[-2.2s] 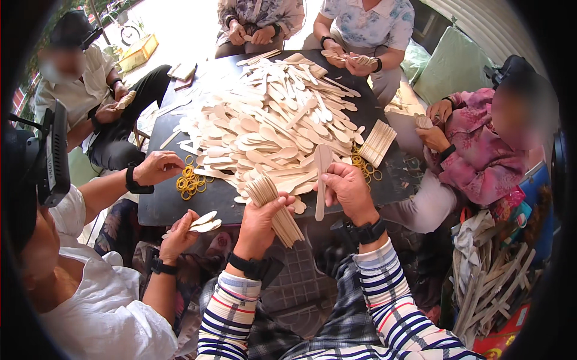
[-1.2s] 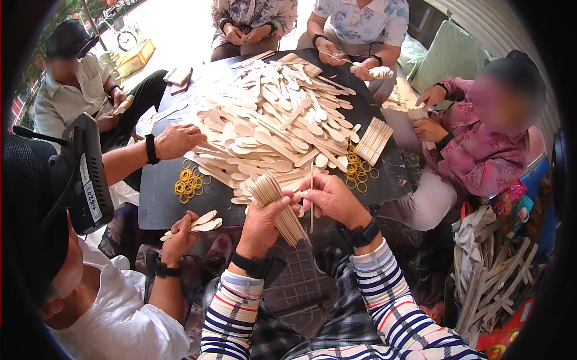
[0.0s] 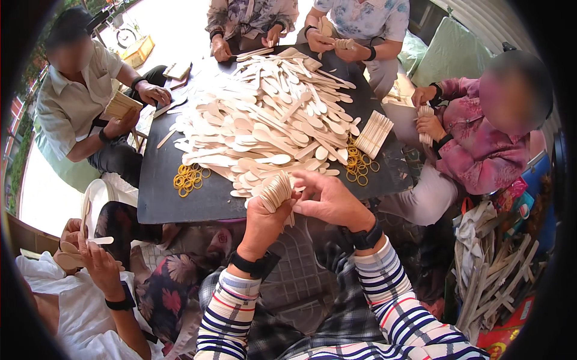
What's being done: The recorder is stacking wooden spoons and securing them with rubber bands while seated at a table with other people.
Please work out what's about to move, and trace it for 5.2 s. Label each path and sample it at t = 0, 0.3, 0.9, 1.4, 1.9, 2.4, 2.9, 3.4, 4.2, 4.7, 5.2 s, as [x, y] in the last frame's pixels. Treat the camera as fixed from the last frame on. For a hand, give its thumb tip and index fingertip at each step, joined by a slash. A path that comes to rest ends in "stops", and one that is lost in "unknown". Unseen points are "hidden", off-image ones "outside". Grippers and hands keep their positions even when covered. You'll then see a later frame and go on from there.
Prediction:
stack of wooden spoons: [279, 195] [289, 207] [287, 213] [290, 209] [299, 212] [300, 220] [237, 203] [252, 219] [250, 207] [254, 195] [258, 195]
wooden spoon: hidden hidden hidden hidden hidden hidden hidden hidden hidden [290, 158] [318, 165]
left hand: [291, 198]/[294, 191] [304, 209]/[306, 197] [304, 214]/[304, 201] [303, 212]/[305, 200] [308, 219]/[311, 207] [313, 226]/[314, 208] [249, 194]/[250, 191] [266, 212]/[265, 209] [262, 196]/[262, 192] [263, 182]/[262, 178] [264, 181]/[266, 179]
right hand: [298, 208]/[288, 176] [296, 208]/[286, 179] [294, 208]/[283, 188] [296, 208]/[284, 188] [295, 214]/[282, 185] [294, 223]/[281, 207] [321, 179]/[321, 174] [305, 187]/[300, 183] [313, 168]/[312, 168] [324, 160]/[325, 153] [323, 156]/[325, 160]

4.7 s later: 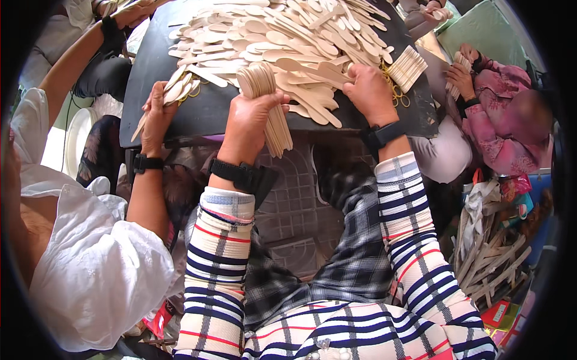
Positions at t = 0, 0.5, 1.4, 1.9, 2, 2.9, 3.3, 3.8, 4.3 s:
stack of wooden spoons: [266, 107] [271, 108] [251, 103] [258, 113] [265, 118] [277, 121] [278, 120] [277, 112] [270, 104]
wooden spoon: [311, 73] [343, 86] hidden hidden hidden hidden hidden hidden hidden
wooden spoon: hidden hidden hidden hidden hidden [353, 63] [352, 60] [339, 63] [285, 92]
left hand: [280, 92]/[278, 89] [281, 92]/[283, 91] [254, 84]/[261, 78] [266, 94]/[267, 90] [275, 102]/[276, 99] [289, 107]/[288, 102] [290, 105]/[290, 101] [286, 97]/[288, 93] [275, 87]/[283, 79]
right hand: [351, 82]/[352, 75] [351, 76]/[352, 82] [293, 125]/[296, 125] [357, 95]/[358, 94] [357, 95]/[357, 95] [369, 93]/[370, 91] [369, 94]/[369, 93] [360, 86]/[359, 88] [317, 119]/[315, 120]

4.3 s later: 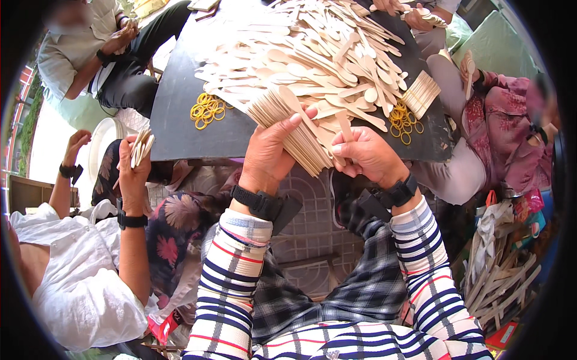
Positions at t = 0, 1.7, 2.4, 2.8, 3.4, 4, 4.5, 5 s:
stack of wooden spoons: [290, 131] [287, 149] [295, 147] [288, 151] [301, 149] [277, 131] [221, 129] [254, 133]
wooden spoon: hidden [324, 151] [309, 150] hidden hidden hidden hidden hidden
wooden spoon: hidden hidden hidden hidden hidden [357, 100] [280, 165] hidden
left hand: [295, 115]/[303, 106] [302, 139]/[301, 131] [313, 139]/[312, 129] [303, 142]/[299, 134] [313, 138]/[311, 131] [288, 120]/[284, 113] [234, 116]/[230, 107] [269, 122]/[266, 114]
right hand: [336, 147]/[334, 148] [345, 162]/[346, 162] [322, 170]/[326, 167] [355, 136]/[357, 136] [350, 132]/[347, 129] [382, 128]/[380, 129] [294, 168]/[292, 171] [324, 172]/[325, 167]

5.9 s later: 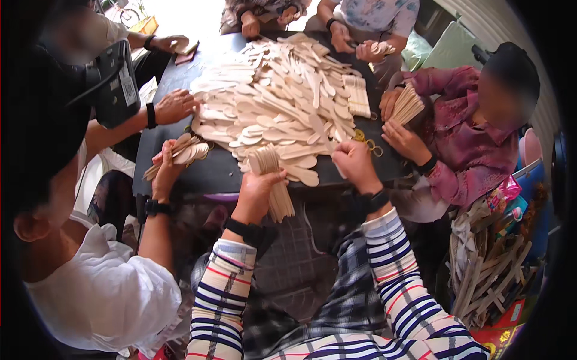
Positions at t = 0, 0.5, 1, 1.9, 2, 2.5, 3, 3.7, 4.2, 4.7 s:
stack of wooden spoons: [272, 183] [244, 173] [219, 166] [251, 182] [252, 180] [251, 173] [298, 176] [253, 173] [253, 187] [256, 184]
wooden spoon: [324, 138] [309, 167] hidden hidden hidden hidden hidden hidden hidden hidden
wooden spoon: [287, 172] [287, 172] [287, 172] [285, 173] [286, 170] [298, 151] hidden hidden hidden hidden
wooden spoon: hidden hidden hidden hidden hidden hidden hidden [294, 171] [281, 169] [280, 158]
left hand: [284, 173]/[281, 167] [257, 164]/[253, 157] [231, 156]/[226, 150] [264, 173]/[260, 167] [265, 171]/[260, 165] [264, 163]/[261, 156] [297, 181]/[300, 170] [270, 172]/[264, 165] [262, 176]/[258, 167] [261, 170]/[259, 164]
right hand: [334, 153]/[334, 156] [324, 177]/[320, 178] [256, 194]/[254, 195] [310, 182]/[315, 177] [312, 178]/[316, 175] [324, 163]/[322, 160] [315, 169]/[309, 167] [315, 163]/[313, 160] [307, 174]/[307, 174] [298, 171]/[296, 175]

